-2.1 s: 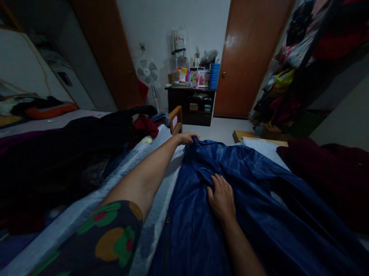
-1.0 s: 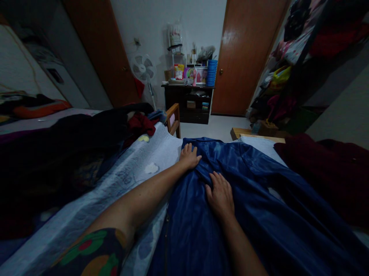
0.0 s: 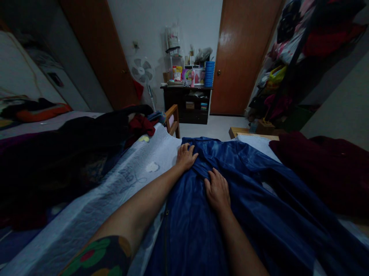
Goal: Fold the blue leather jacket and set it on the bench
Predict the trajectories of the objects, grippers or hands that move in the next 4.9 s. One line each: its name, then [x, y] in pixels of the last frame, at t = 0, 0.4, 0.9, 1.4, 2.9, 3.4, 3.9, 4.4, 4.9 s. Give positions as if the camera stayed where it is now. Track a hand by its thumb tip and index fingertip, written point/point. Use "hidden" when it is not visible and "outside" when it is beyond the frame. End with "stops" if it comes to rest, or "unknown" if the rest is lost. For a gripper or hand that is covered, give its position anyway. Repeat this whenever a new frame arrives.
blue leather jacket: [226, 198] [225, 198] [224, 197] [223, 198] [233, 216] [230, 217] [225, 209] [225, 211] [227, 216]
left hand: [196, 153]/[193, 145] [197, 158]/[195, 150] [196, 176]/[189, 164] [195, 174]/[190, 166] [200, 148]/[199, 154] [197, 151]/[194, 152] [199, 168]/[196, 167] [202, 162]/[200, 160] [200, 193]/[196, 177]
right hand: [207, 179]/[209, 171] [207, 179]/[208, 172] [208, 178]/[211, 170] [206, 178]/[209, 173] [267, 273]/[250, 272] outside [217, 211]/[215, 200] [219, 222]/[219, 214] [215, 219]/[212, 212]

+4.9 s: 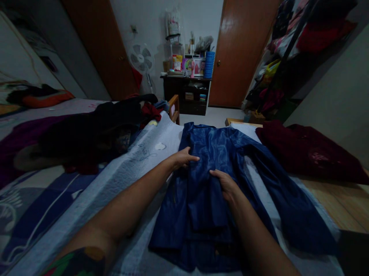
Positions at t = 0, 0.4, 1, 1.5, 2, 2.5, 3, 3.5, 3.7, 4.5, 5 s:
left hand: [199, 158]/[196, 151] [190, 160]/[188, 154] [173, 171]/[175, 170] [175, 171]/[178, 166] [174, 169]/[179, 166] [192, 166]/[189, 163] [185, 162]/[185, 161] [186, 186]/[179, 161] [179, 187]/[183, 172] [200, 201]/[202, 182] [199, 201]/[202, 181]
right hand: [208, 173]/[206, 171] [205, 179]/[205, 177] [206, 183]/[208, 178] [207, 185]/[209, 179] [207, 184]/[210, 179] [207, 180]/[205, 178] [204, 168]/[209, 161] [205, 164]/[206, 163] [203, 164]/[206, 161] [185, 155]/[186, 147] [194, 139]/[190, 139]

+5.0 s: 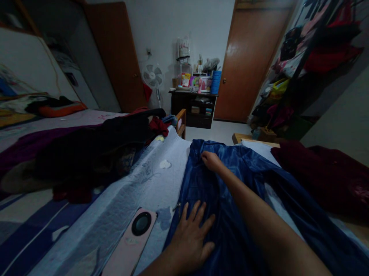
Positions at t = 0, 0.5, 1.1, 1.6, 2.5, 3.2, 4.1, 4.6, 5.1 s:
blue leather jacket: [231, 198] [229, 194] [228, 192] [228, 192] [229, 193] [228, 194] [229, 209] [231, 214] [235, 227]
left hand: [213, 247]/[216, 216] [212, 250]/[215, 217] [211, 249]/[215, 217] [213, 252]/[215, 217] [213, 251]/[216, 217] [213, 250]/[215, 217] [212, 241]/[212, 214] [199, 259]/[199, 228] outside/[186, 237]
right hand: [203, 158]/[199, 158] [206, 149]/[200, 149] [203, 149]/[203, 146] [194, 157]/[199, 153] [194, 153]/[198, 147] unknown

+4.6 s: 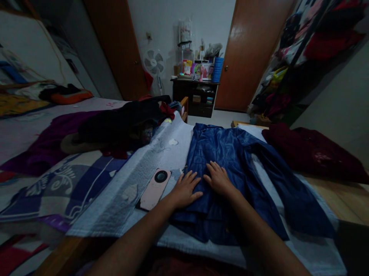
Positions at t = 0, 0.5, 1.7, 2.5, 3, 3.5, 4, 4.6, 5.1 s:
left hand: [202, 193]/[201, 179] [194, 216]/[193, 183] [191, 200]/[196, 181] [181, 207]/[192, 187] unknown
right hand: [205, 175]/[206, 165] [210, 192]/[211, 184] [211, 207]/[209, 200] [218, 155]/[217, 160] [211, 169]/[214, 162] [215, 168]/[221, 161] [214, 173]/[219, 163] [213, 174]/[213, 167] [211, 180]/[210, 170]

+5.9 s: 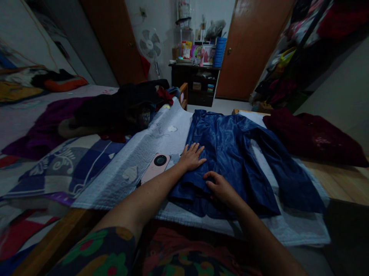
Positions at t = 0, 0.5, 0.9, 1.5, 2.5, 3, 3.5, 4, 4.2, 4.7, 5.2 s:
blue leather jacket: [223, 155] [224, 155] [225, 155] [224, 152] [224, 147] stops
left hand: [206, 159]/[204, 147] [205, 173]/[205, 163] [207, 179]/[205, 163] [204, 180]/[206, 163] [199, 122]/[201, 118] [209, 118]/[204, 117] [203, 117]/[203, 116] [203, 115]/[204, 113] [204, 116]/[204, 114] [206, 116]/[207, 114] [205, 121]/[205, 117]
right hand: [206, 183]/[204, 179] [209, 185]/[206, 180] [205, 144]/[205, 137] [202, 141]/[203, 135] [196, 140]/[198, 133] stops

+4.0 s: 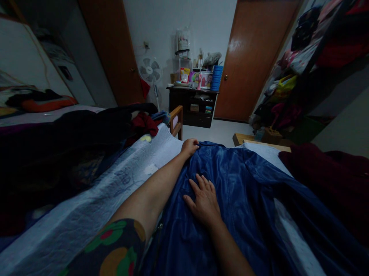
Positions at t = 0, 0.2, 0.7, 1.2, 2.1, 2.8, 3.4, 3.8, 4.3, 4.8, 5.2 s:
blue leather jacket: [229, 205] [229, 204] [229, 205] [229, 204] [229, 208] [229, 210] [230, 213] [230, 215] [231, 227] [229, 236] [232, 247]
left hand: [198, 148]/[199, 145] [199, 149]/[200, 147] [201, 152]/[203, 148] [200, 157]/[201, 151] [199, 167]/[200, 157] [198, 169]/[200, 160] [200, 174]/[201, 165] [197, 175]/[200, 170] [203, 239]/[193, 206] [200, 239]/[192, 208] [198, 240]/[195, 212]
right hand: [185, 195]/[190, 180] [184, 195]/[190, 180] [184, 195]/[190, 180] [184, 195]/[190, 179] [185, 195]/[191, 179] [185, 196]/[192, 179] [193, 193]/[199, 179] [192, 193]/[200, 179] [193, 192]/[200, 179] [203, 226]/[203, 202] outside/[201, 272]

